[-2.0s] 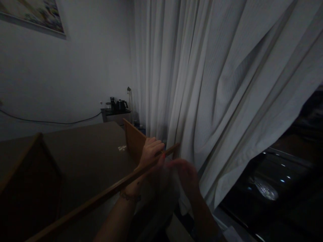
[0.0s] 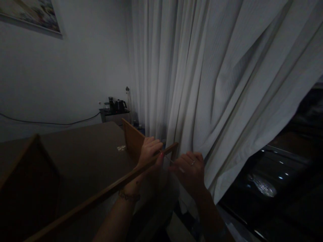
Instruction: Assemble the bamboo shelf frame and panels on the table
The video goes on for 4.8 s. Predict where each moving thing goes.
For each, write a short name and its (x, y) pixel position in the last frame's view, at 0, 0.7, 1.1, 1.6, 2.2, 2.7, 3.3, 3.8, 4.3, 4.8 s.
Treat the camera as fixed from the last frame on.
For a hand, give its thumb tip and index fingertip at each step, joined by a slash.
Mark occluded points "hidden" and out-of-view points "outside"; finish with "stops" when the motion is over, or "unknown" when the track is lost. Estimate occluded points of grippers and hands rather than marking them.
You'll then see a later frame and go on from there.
right hand: (168, 163)/(177, 168) (176, 159)/(176, 172) (177, 156)/(177, 169) (176, 158)/(174, 162) (173, 166)/(171, 162) (179, 167)/(174, 159) (174, 165)/(176, 169) (172, 165)/(170, 176) (174, 166)/(169, 177) (174, 162)/(169, 169)

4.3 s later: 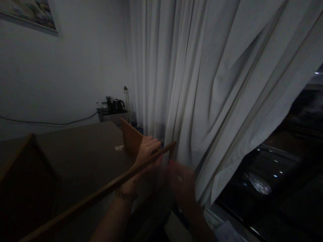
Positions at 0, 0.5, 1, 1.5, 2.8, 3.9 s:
right hand: (171, 164)/(167, 175) (172, 160)/(167, 167) (173, 159)/(166, 171) (173, 160)/(167, 170) (174, 167)/(165, 163) (173, 166)/(168, 166)

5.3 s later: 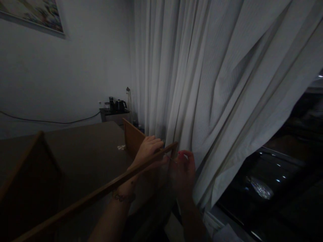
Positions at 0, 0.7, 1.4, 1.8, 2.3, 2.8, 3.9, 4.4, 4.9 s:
right hand: (180, 155)/(179, 155) (177, 161)/(176, 158) (175, 163)/(174, 165) (176, 162)/(176, 166) (175, 163)/(173, 161) (174, 163)/(172, 160) (175, 166)/(169, 164) (172, 167)/(170, 164) (173, 166)/(171, 165)

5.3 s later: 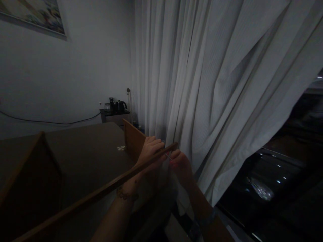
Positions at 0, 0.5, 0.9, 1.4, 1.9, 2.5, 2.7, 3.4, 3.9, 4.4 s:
right hand: (173, 165)/(173, 166) (173, 163)/(173, 166) (174, 163)/(172, 165) (176, 160)/(172, 166) (175, 162)/(172, 164) (170, 161)/(176, 164) (171, 160)/(176, 167) (178, 156)/(176, 167) (177, 156)/(180, 157) (176, 160)/(178, 157)

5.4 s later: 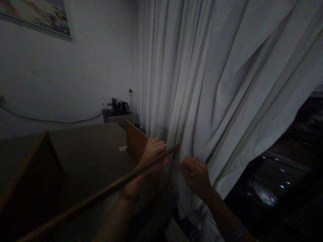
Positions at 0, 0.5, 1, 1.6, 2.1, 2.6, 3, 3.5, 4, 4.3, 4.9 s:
right hand: (177, 164)/(183, 172) (175, 163)/(178, 174) (175, 172)/(174, 171) (182, 172)/(172, 167) (179, 172)/(173, 167) (175, 172)/(172, 168) (174, 169)/(173, 168) (176, 164)/(175, 170) (180, 158)/(178, 155) (182, 157)/(178, 155) (178, 167)/(179, 159)

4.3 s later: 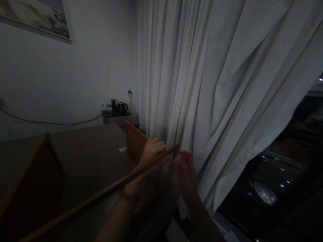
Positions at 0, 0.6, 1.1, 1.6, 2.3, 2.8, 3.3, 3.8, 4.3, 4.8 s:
right hand: (181, 157)/(178, 155) (178, 167)/(178, 159) (177, 164)/(180, 172) (176, 161)/(174, 172) (174, 172)/(174, 166) (172, 166)/(173, 168) (174, 162)/(175, 161) (179, 156)/(177, 154) (176, 164)/(177, 160) (176, 163)/(179, 167)

